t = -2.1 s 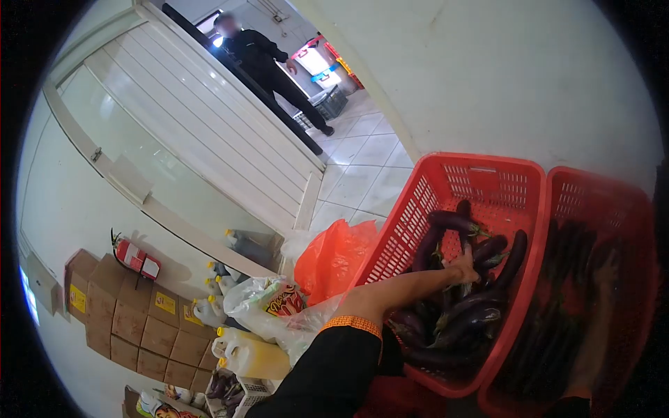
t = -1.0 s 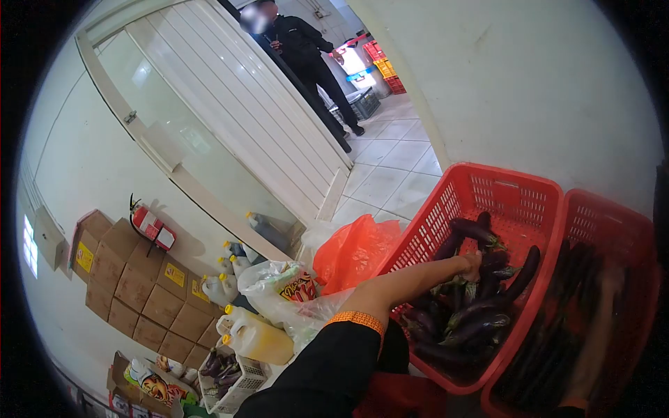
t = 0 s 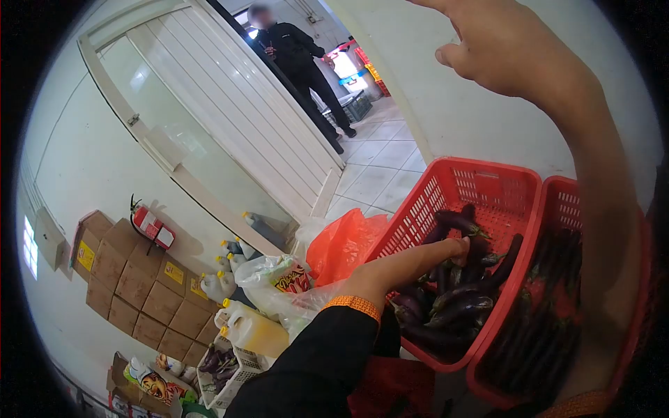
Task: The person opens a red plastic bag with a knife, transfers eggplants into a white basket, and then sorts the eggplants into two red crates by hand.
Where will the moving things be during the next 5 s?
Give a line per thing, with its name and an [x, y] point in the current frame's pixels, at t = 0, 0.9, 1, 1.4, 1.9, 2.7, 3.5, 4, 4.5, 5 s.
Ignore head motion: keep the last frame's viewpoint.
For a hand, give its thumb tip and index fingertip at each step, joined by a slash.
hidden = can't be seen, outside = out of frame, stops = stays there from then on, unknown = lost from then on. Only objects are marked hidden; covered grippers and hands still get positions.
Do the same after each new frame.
right hand: [472, 53]/outside [461, 40]/outside [473, 53]/[456, 6] [391, 84]/[320, 41] [412, 76]/[349, 48] [419, 64]/outside [503, 149]/[483, 117] [564, 190]/[559, 165] stops

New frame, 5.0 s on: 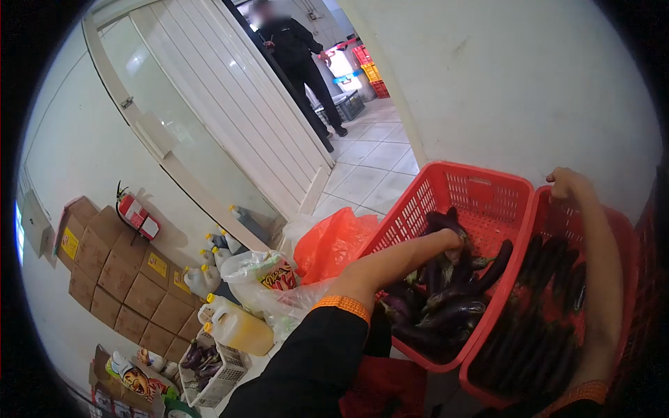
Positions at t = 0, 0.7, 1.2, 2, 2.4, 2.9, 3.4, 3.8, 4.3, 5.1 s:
dark purple eggplant: [463, 254] [442, 242] [440, 249] [437, 248] [437, 248] [444, 242] [437, 249] [436, 252] [437, 250] [557, 192]
left hand: [446, 258]/[448, 251] [452, 234]/[444, 230] [453, 231]/[444, 229] [445, 227]/[440, 225] [446, 226]/[440, 222] [446, 230]/[437, 229] [447, 230]/[440, 231] [447, 227]/[440, 224] [445, 231]/[441, 226] [569, 164]/[564, 143]
right hand: [557, 202]/[552, 178] [545, 197]/[542, 178] [553, 200]/[550, 182] [545, 199]/[544, 182] [546, 198]/[543, 183] [235, 229]/[209, 213] [466, 215]/[448, 178] [492, 207]/[487, 197] [503, 215]/[499, 208] [570, 175]/[550, 182]

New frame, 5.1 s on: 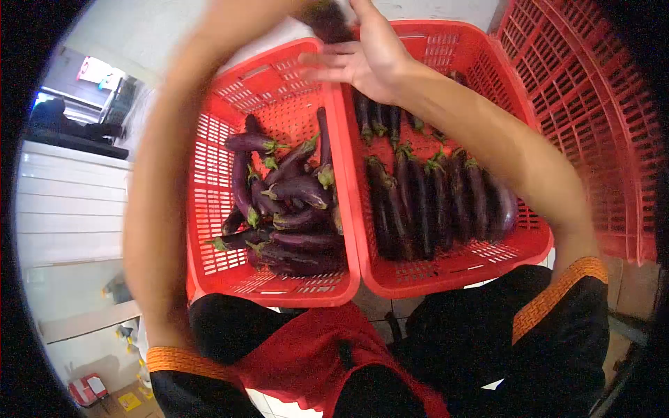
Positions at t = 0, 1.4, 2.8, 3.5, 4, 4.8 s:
short curved purple eggplant: [249, 143] [244, 144] [440, 72] [474, 61] [458, 78] [452, 100]
long-stemmed purple eggplant: [241, 183] [243, 187] [357, 69] [400, 92] [399, 87] hidden
thick glossy purple eggplant: [301, 190] [301, 190] hidden hidden hidden [286, 196]
left hand: outside [242, 147]/[244, 141] [398, 57]/[397, 71] [441, 100]/[425, 82] [418, 105]/[418, 86] [257, 221]/[257, 182]
right hand: outside/[322, 17] [245, 128]/[252, 108] [432, 91]/[439, 82] [454, 76]/[473, 62] [453, 97]/[465, 79] [299, 224]/[267, 195]

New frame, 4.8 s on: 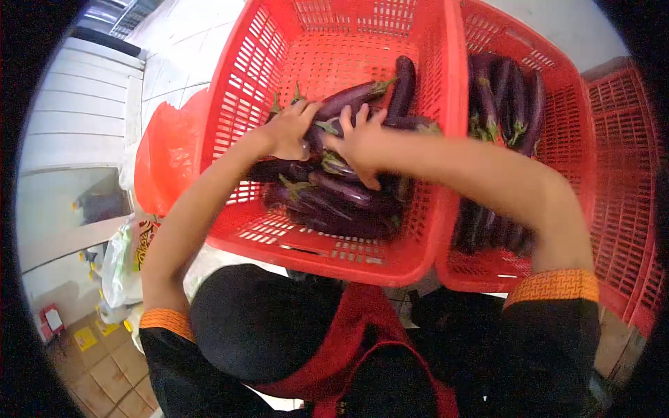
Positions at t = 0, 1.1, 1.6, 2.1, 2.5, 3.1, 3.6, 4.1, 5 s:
thick glossy purple eggplant: [350, 134] [486, 205] [493, 211] stops
long dark purple eggplant: [311, 141] [521, 195] [556, 181] [521, 193] [548, 174] [542, 218] hidden hidden hidden
pair of long purple eggplants: [340, 201] [340, 201] [340, 201] [340, 201] [363, 212] [377, 125] [551, 180] [514, 225] [514, 221]
straight glossy purple eggplant: hidden hidden hidden hidden hidden hidden [612, 220] [539, 211] [536, 32]
left hand: [302, 152]/[317, 106] [517, 141]/[547, 153] [554, 146]/[574, 126] [336, 137]/[360, 117] [342, 234]/[374, 187] [356, 120]/[420, 82] [560, 190]/[575, 205] [504, 230]/[528, 221] [357, 125]/[327, 92]
right hand: [366, 172]/[331, 125] [487, 227]/[489, 192] [535, 210]/[545, 187] [531, 193]/[521, 181] [557, 183]/[558, 163] [563, 174]/[551, 139] [637, 200]/[629, 200] [542, 200]/[550, 194] [542, 68]/[555, 78]

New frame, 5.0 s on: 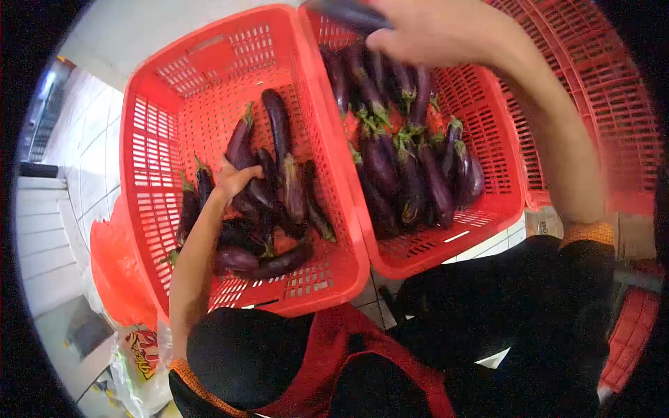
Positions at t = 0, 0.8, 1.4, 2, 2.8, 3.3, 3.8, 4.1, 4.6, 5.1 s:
straight glossy purple eggplant: [353, 15] outside [483, 59] [449, 69] [444, 90] hidden hidden hidden hidden hidden
large curved purple eggplant: [243, 155] [258, 152] [467, 118] [474, 100] [432, 84] [415, 79] hidden hidden hidden hidden
pair of slim purple eggplants: [284, 190] [284, 190] [284, 190] [284, 190] [284, 190] [284, 190] [274, 211] [213, 126] [390, 62] [375, 75]
pair of plump purple eggplants: [238, 251] [238, 251] [238, 251] [238, 251] [238, 251] [238, 251] [247, 258] [245, 253] [199, 187] hidden
left hand: [257, 169]/[222, 150] [274, 25]/[299, 26] [437, 133]/[423, 113] [444, 105]/[458, 80] [420, 32]/[439, 6] [220, 226]/[212, 184] [233, 279]/[241, 222] [245, 263]/[252, 234] [204, 178]/[197, 136] [359, 14]/[321, 22]
right hand: [368, 48]/[391, 46] [333, 98]/[299, 78] [472, 26]/[470, 25] [447, 47]/[443, 48] [425, 70]/[429, 60] [397, 35]/[401, 17] [297, 186]/[261, 192] [257, 123]/[246, 94] [368, 58]/[395, 50] [357, 53]/[366, 23]

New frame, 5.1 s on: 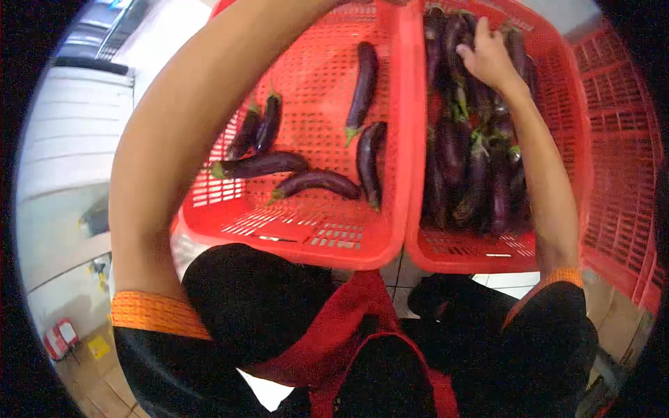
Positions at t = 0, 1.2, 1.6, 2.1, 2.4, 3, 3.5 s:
long slender dark eggplant: [363, 88] [363, 88] [368, 72] [340, 72] outside [517, 88] hidden
small curved dark eggplant: [368, 162] [368, 162] [373, 141] [307, 138] [463, 156] [505, 113] hidden
bunch of small dark eggplants: [263, 152] [271, 145] [271, 149] [272, 145] [273, 145] [286, 115] [614, 196]
left hand: outside [293, 171]/[283, 133] [287, 163]/[281, 131] [291, 163]/[284, 132] [287, 154]/[283, 128] [285, 100]/[287, 85] unknown
right hand: [460, 31]/[474, 6] [529, 29]/[540, 26] [335, 101]/[364, 84] [306, 65]/[325, 67] outside [505, 136]/[514, 127] [643, 174]/[603, 100]

